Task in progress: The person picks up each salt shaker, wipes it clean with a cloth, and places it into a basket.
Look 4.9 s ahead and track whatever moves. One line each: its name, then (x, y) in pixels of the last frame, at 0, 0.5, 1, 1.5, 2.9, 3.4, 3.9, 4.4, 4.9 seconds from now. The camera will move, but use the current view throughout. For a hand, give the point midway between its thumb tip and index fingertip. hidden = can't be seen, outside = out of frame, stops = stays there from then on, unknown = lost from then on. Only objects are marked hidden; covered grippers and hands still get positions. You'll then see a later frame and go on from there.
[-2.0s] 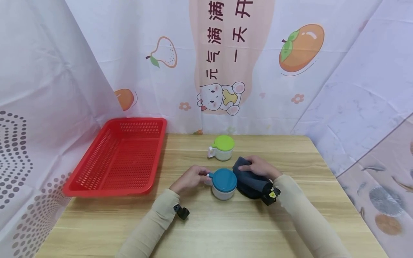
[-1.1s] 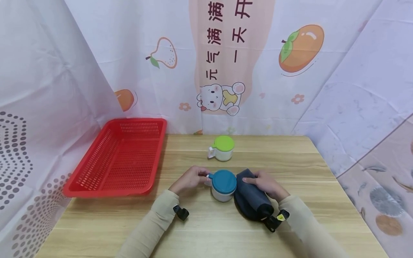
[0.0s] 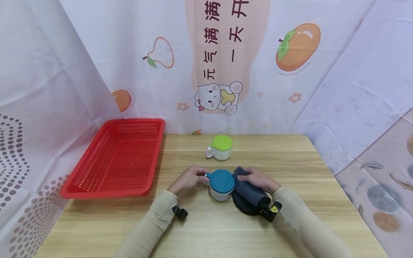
dark blue-gray cloth: (248, 193) (248, 190) (248, 188) (248, 188) (242, 177) (242, 176) (246, 183) (250, 190) (248, 194)
right hand: (237, 180) (236, 177) (237, 177) (237, 177) (229, 171) (226, 170) (234, 173) (238, 177) (237, 181)

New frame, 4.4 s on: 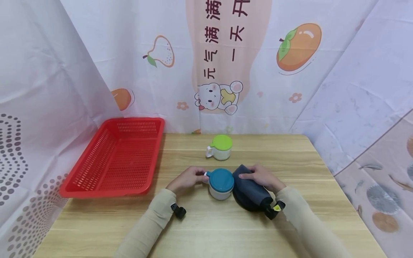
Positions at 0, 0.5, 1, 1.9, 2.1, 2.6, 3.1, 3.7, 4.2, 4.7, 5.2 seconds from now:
dark blue-gray cloth: (250, 190) (248, 194) (246, 190) (240, 178) (238, 176) (234, 177) (236, 180) (240, 184) (242, 186) (244, 189) (245, 192)
right hand: (238, 177) (237, 181) (234, 178) (225, 172) (222, 170) (218, 172) (219, 174) (226, 176) (229, 175) (232, 174) (233, 176)

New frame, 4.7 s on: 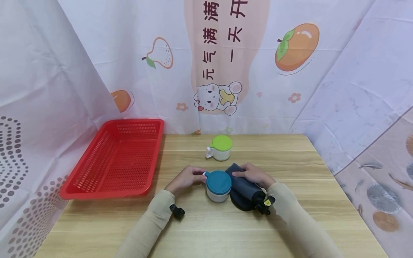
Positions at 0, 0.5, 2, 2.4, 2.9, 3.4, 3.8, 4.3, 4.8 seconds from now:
white salt shaker with blue lid: (218, 186) (218, 185) (220, 181) (221, 181) (221, 181) (224, 179) stops
dark blue-gray cloth: (244, 189) (245, 192) (248, 201) (251, 192) (255, 186) (257, 183) (254, 179) (248, 166) (244, 162)
right hand: (232, 175) (233, 176) (238, 184) (244, 179) (247, 170) (247, 169) (247, 167) (244, 166) (236, 167)

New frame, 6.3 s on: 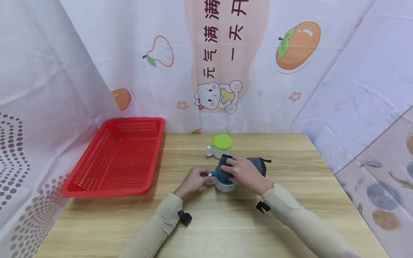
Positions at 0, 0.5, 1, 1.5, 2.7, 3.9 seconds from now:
dark blue-gray cloth: (248, 166) (247, 162) (252, 163) (248, 171) (248, 175) (249, 178)
right hand: (222, 175) (217, 169) (222, 162) (231, 163) (235, 165) (237, 170)

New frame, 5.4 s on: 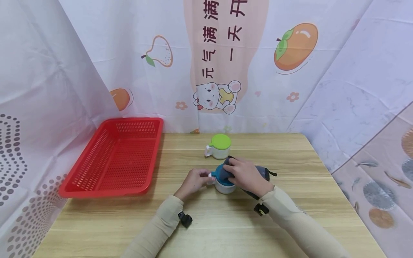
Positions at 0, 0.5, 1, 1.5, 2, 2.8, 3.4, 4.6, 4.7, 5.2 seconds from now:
dark blue-gray cloth: (252, 173) (250, 169) (248, 166) (250, 165) (247, 175) (249, 180) stops
right hand: (224, 174) (220, 172) (218, 165) (223, 162) (228, 163) (234, 169) (234, 173) (230, 175) (229, 175) (225, 176)

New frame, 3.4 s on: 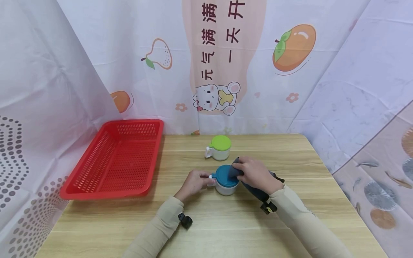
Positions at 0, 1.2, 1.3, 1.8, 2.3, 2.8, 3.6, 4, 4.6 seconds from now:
dark blue-gray cloth: (250, 183) (250, 185) (250, 186) (249, 184) (248, 176) (244, 171) (243, 179) (247, 182) (251, 187)
right hand: (233, 174) (230, 176) (229, 176) (225, 177) (218, 174) (215, 169) (227, 165) (233, 166) (235, 169)

